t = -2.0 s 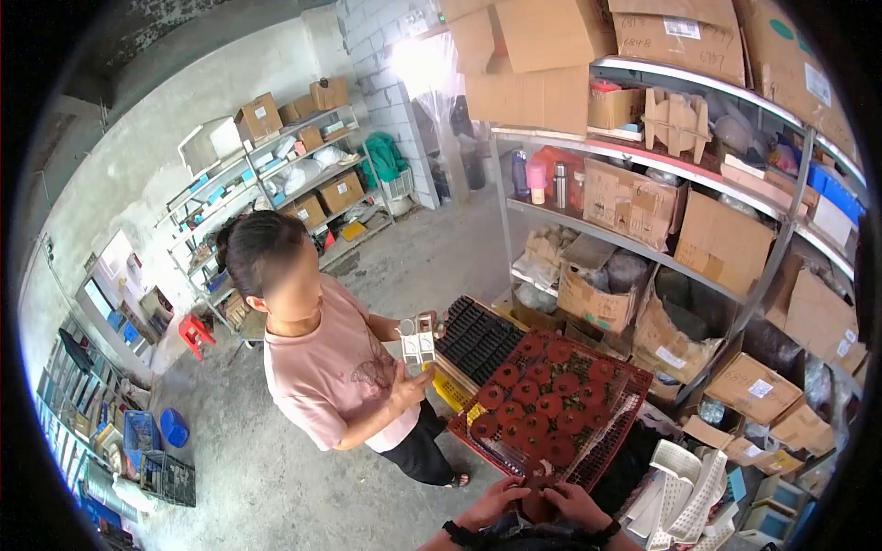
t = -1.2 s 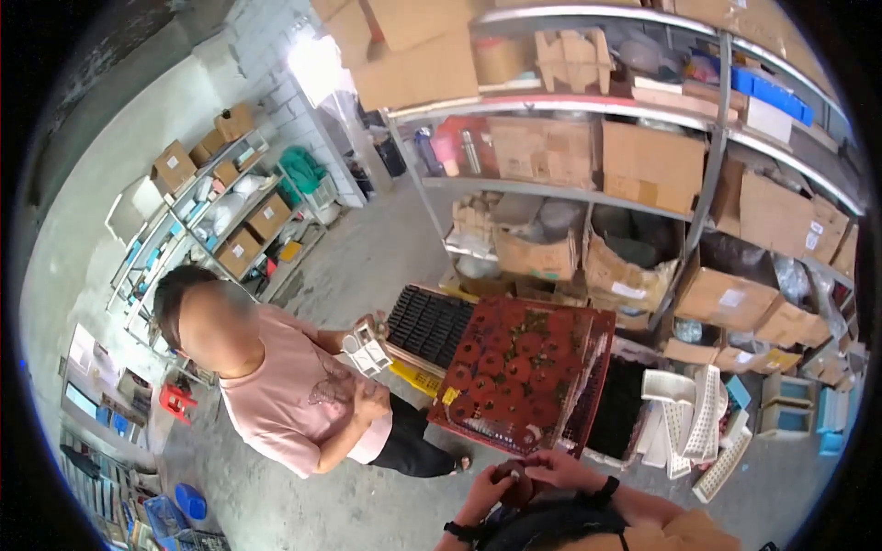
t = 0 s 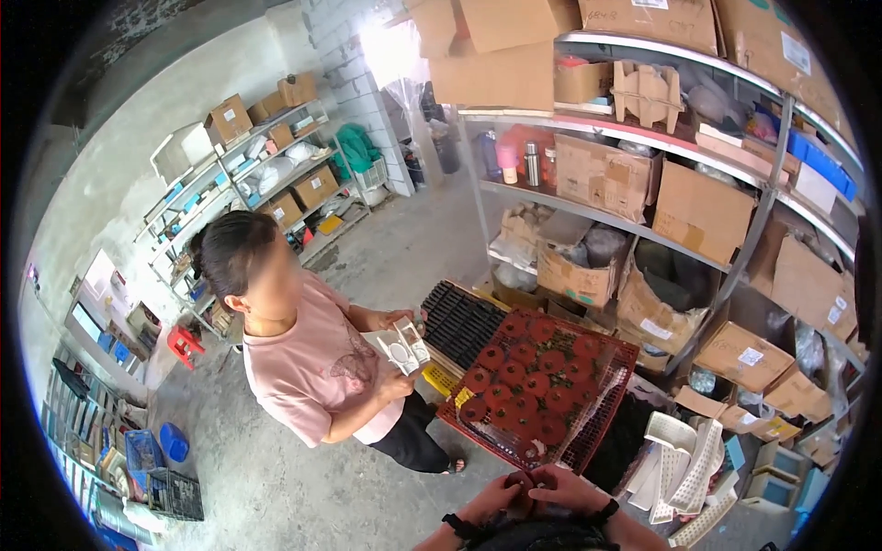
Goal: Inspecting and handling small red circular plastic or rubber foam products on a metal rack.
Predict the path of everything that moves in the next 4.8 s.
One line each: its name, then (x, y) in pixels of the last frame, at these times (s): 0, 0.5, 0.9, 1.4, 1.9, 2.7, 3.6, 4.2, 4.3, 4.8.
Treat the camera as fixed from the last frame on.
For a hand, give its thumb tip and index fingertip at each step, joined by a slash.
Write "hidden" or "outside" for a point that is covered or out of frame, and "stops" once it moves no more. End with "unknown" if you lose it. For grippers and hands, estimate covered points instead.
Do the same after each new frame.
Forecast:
dark red octagonal disc: (522, 492) (523, 488) (527, 477) (522, 476) (523, 474) (524, 475) stops
left hand: (520, 485)/(526, 485) (512, 480)/(518, 479) (516, 471)/(520, 465) (510, 469)/(514, 460) (511, 468)/(515, 459) (515, 469)/(518, 459) (514, 468)/(515, 459) (515, 465)/(516, 457) stops
right hand: (532, 491)/(530, 479) (533, 482)/(532, 470) (534, 477)/(537, 465) (530, 483)/(530, 469) (531, 480)/(534, 467) (538, 474)/(537, 465) (549, 480)/(541, 468) (551, 470)/(548, 465) stops

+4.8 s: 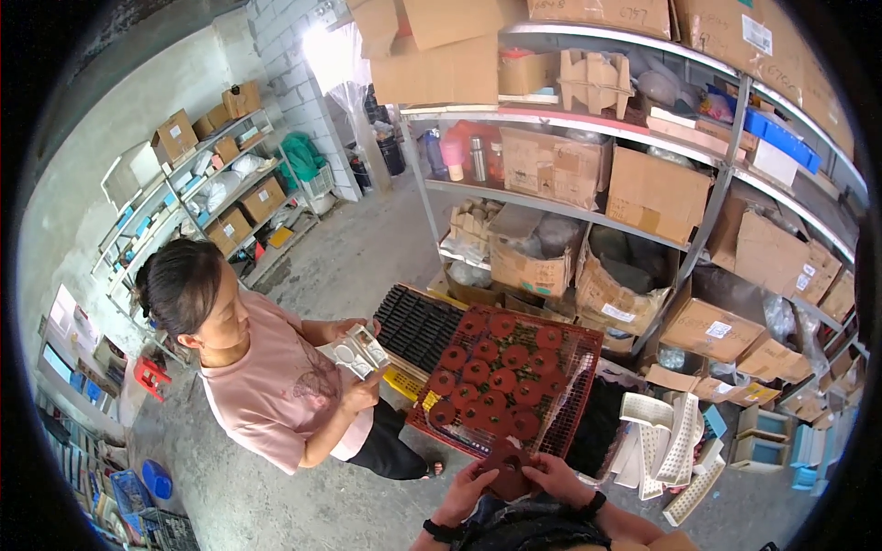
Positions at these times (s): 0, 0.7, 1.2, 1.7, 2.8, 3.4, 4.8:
dark red octagonal disc: (507, 470) (504, 479) (504, 485) (507, 490) (505, 493) stops
left hand: (495, 470)/(498, 460) (499, 476)/(499, 463) (502, 478)/(503, 470) (505, 482)/(510, 480) (503, 487)/(508, 484) stops
right hand: (525, 470)/(525, 465) (518, 485)/(519, 472) (518, 490)/(519, 475) (516, 493)/(516, 477) (515, 494)/(513, 480) stops

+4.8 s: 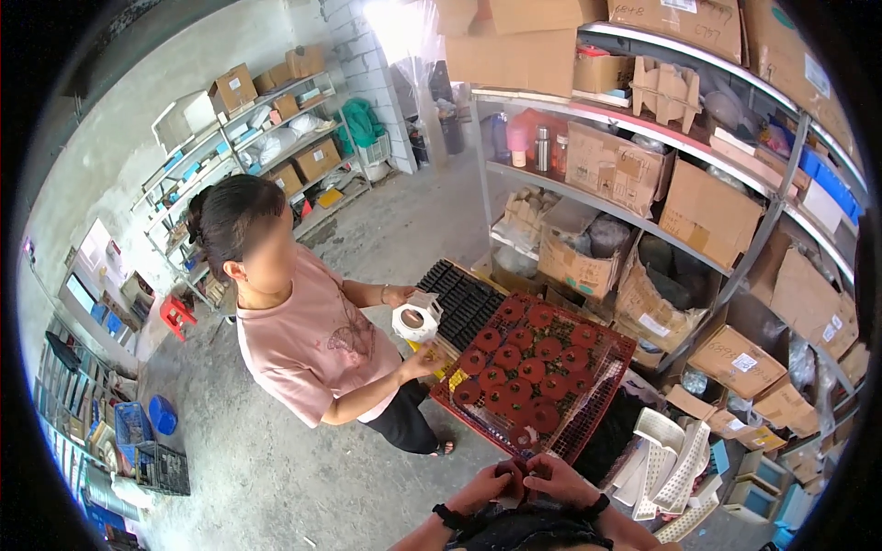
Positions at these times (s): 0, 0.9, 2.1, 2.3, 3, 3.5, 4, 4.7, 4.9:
dark red octagonal disc: (513, 481) (510, 481) (512, 479) (505, 473) (482, 477) (506, 469) (524, 450) (493, 473) (472, 476)
left hand: (511, 475)/(519, 474) (509, 475)/(516, 474) (504, 473)/(510, 471) (497, 473)/(501, 465) (464, 470)/(474, 460) (492, 455)/(495, 445) (504, 438)/(508, 429) (479, 469)/(478, 454) (458, 473)/(457, 460)
right hand: (526, 481)/(526, 469) (522, 482)/(522, 470) (517, 479)/(524, 464) (511, 470)/(518, 458) (493, 473)/(498, 471) (521, 460)/(529, 455) (536, 442)/(540, 434) (540, 421)/(535, 429) (552, 403)/(553, 408)

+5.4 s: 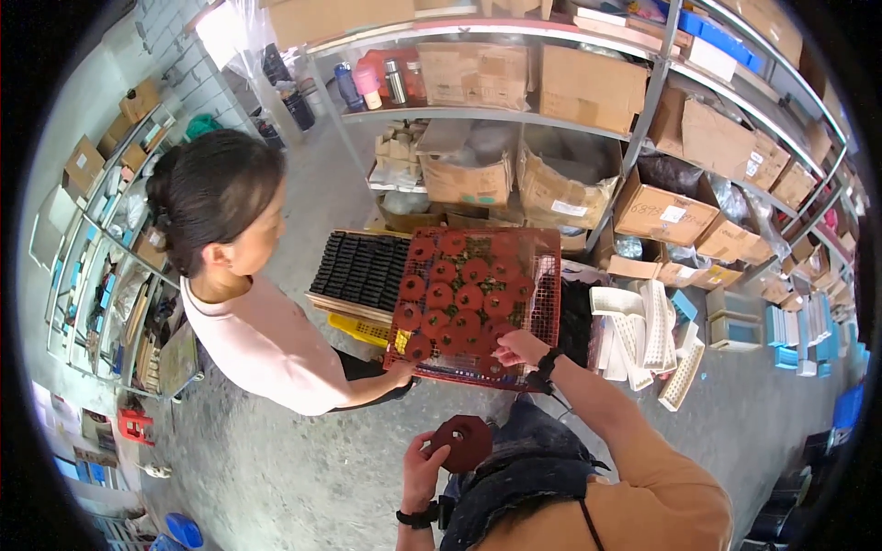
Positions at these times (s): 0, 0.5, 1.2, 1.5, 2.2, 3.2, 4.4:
dark red octagonal disc: (462, 444) (472, 441) (503, 421) (529, 405) (538, 406) stops
left hand: (444, 448)/(435, 434) (457, 442)/(451, 426) (494, 411)/(492, 401) (527, 396)/(517, 387) (530, 401)/(519, 401) (527, 400)/(515, 400) (534, 396)/(520, 395)
right hand: (495, 344)/(494, 348) (485, 413)/(477, 419) (507, 412)/(498, 406) (531, 396)/(519, 395) (541, 388)/(533, 401) (537, 389)/(526, 396) (541, 386)/(533, 391)

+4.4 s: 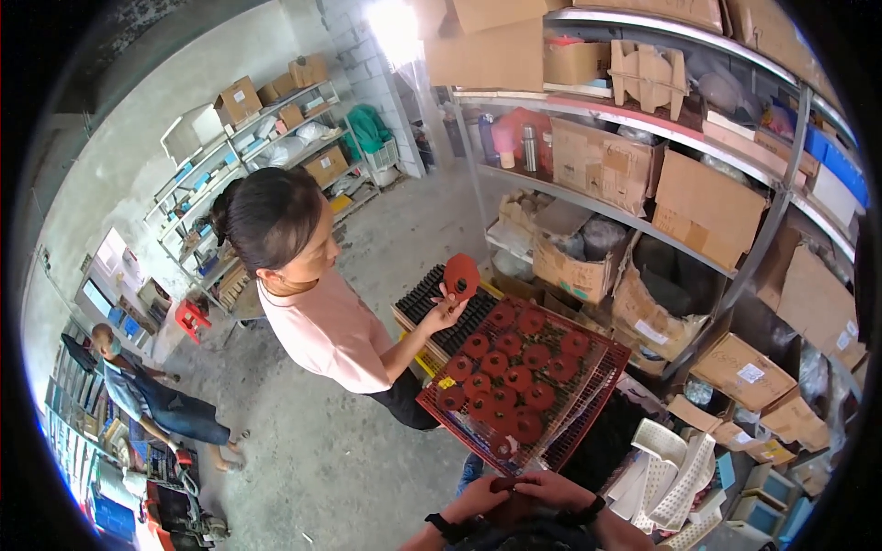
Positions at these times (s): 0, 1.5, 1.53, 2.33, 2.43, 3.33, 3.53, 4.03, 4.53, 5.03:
dark red octagonal disc: (510, 497) (508, 495) (508, 495) (511, 503) (511, 503) (511, 500) (511, 498) (507, 498) (507, 498) (517, 476)
right hand: (519, 487)/(513, 487) (514, 485)/(508, 489) (514, 485)/(508, 489) (516, 497)/(510, 495) (517, 497)/(511, 496) (516, 490)/(510, 489) (517, 491)/(510, 489) (515, 494)/(508, 489) (520, 491)/(511, 485) (534, 475)/(525, 464)

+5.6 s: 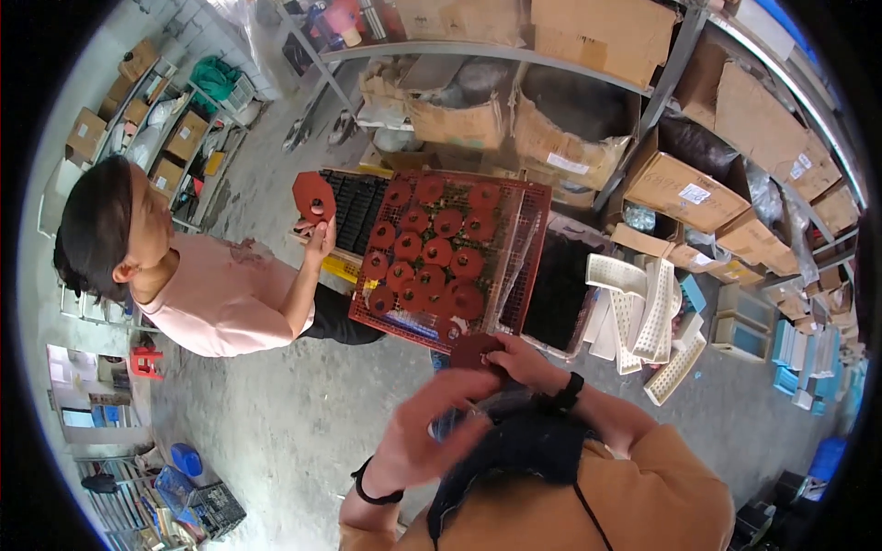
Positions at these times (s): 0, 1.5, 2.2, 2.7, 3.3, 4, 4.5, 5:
dark red octagonal disc: (477, 358) (481, 366) (484, 365) (480, 366) (466, 391) (462, 391) (455, 391) (459, 370)
left hand: (477, 419)/(480, 384) outside outside (447, 415)/(451, 406) (452, 396)/(456, 385) (451, 393)/(450, 384) (442, 396)/(441, 384) (433, 393)/(434, 378)
right hand: (485, 357)/(477, 349) (490, 356)/(481, 350) (494, 353)/(485, 346) (492, 356)/(482, 343) (476, 379)/(465, 364) (474, 382)/(461, 372) (466, 381)/(460, 381) (469, 360)/(467, 357)

